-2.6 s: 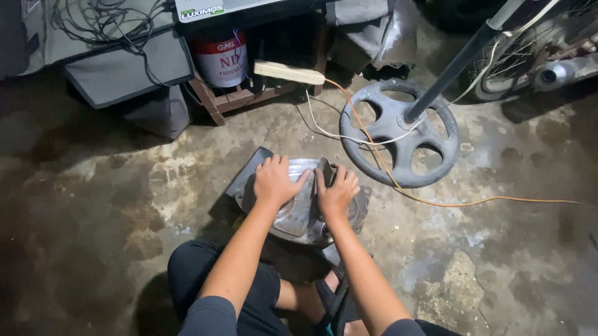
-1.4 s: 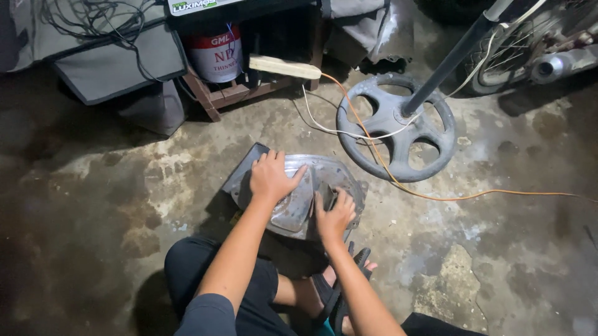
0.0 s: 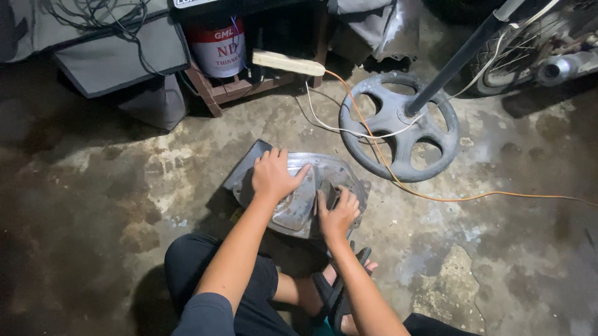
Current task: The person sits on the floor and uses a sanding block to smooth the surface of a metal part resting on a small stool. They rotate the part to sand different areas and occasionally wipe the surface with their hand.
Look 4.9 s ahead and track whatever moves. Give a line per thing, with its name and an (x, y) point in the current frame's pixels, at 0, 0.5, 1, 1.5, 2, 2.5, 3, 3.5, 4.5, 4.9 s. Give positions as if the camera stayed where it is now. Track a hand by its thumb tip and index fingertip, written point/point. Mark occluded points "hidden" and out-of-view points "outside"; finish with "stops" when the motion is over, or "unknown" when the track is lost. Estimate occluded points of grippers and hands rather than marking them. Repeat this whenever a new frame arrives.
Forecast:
folded sandpaper: (332, 196) (330, 182) (329, 176) (327, 167) stops
right hand: (316, 192)/(336, 187) (316, 179)/(335, 175) (316, 173)/(337, 169) (314, 165)/(334, 160) stops

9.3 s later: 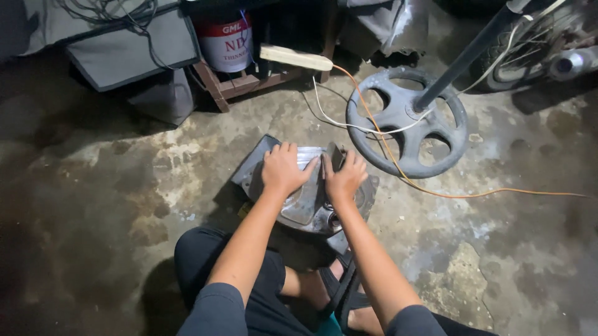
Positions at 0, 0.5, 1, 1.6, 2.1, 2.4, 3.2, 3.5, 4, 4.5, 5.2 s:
folded sandpaper: (335, 157) (335, 160) (335, 164) (338, 170) (336, 161) (341, 173) (358, 201) (347, 195) (346, 205) (356, 209) (367, 192)
left hand: (316, 160)/(295, 154) (317, 163)/(295, 156) (315, 161)/(294, 157) (317, 157)/(294, 151) (316, 154)/(293, 151) (318, 153)/(294, 150) (344, 184)/(324, 153) (343, 197)/(333, 188) (348, 219)/(334, 192) (341, 209)/(350, 199) (365, 228)/(366, 196)
right hand: (322, 156)/(344, 152) (320, 158)/(342, 154) (322, 164)/(344, 158) (324, 170)/(346, 162) (321, 160)/(344, 154) (327, 173)/(351, 168) (370, 201)/(362, 181) (365, 198)/(374, 169) (362, 206)/(360, 195) (362, 204)/(372, 200) (376, 194)/(375, 184)

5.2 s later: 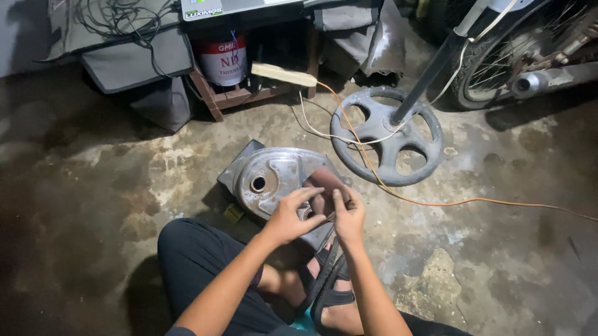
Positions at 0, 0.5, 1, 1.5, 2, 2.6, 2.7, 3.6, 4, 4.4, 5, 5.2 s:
folded sandpaper: (326, 189) (316, 203) (312, 199) (370, 197) (325, 185) (314, 169) (319, 185) (317, 168) (316, 165) (317, 172) stops
left hand: (322, 220)/(323, 191) (318, 197)/(312, 180) (308, 189)/(308, 174) (281, 163)/(271, 151) (279, 163)/(265, 161) stops
right hand: (336, 192)/(336, 183) (328, 193)/(326, 194) (329, 198)/(326, 198) (359, 194)/(363, 184) (316, 199)/(308, 179) (299, 184)/(295, 163) (305, 198)/(299, 177) (305, 186)/(298, 167) (301, 183)/(297, 164) (300, 189)/(298, 172) stops

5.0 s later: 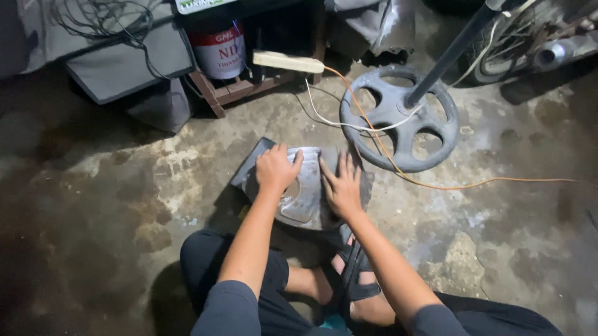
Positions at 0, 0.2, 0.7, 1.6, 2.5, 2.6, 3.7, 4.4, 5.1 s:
folded sandpaper: (338, 161) (336, 160) (342, 165) (336, 158) (338, 174) (341, 182) (341, 170) (335, 151) (343, 161)
right hand: (322, 178)/(318, 161) (321, 177)/(316, 161) (326, 183)/(320, 167) (319, 173)/(315, 157) (322, 190)/(319, 173) (324, 199)/(321, 182) (313, 188)/(320, 166) (311, 180)/(316, 152) (322, 191)/(323, 165)

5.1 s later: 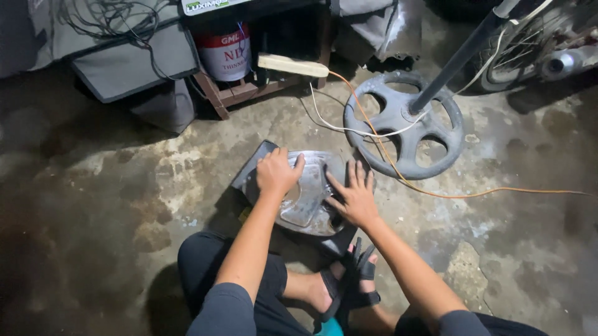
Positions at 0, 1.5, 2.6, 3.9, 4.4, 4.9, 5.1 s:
folded sandpaper: (346, 171) (319, 155) (339, 173) (329, 167) (333, 161) (330, 150) (334, 155)
metal engine cover: (305, 192) (313, 194) (308, 192) (306, 193) (313, 195) (327, 185) (330, 187)
left hand: (302, 157)/(285, 158) (276, 150)/(274, 145) (285, 152)/(275, 140) (294, 152)/(279, 145) (304, 163)/(290, 152) (309, 160)/(291, 150) (312, 165)/(294, 159)
right hand: (325, 200)/(326, 174) (292, 183)/(300, 155) (317, 195)/(322, 167) (320, 174)/(322, 167) (324, 173)/(327, 162) (327, 163)/(330, 157) (330, 165)/(329, 163)

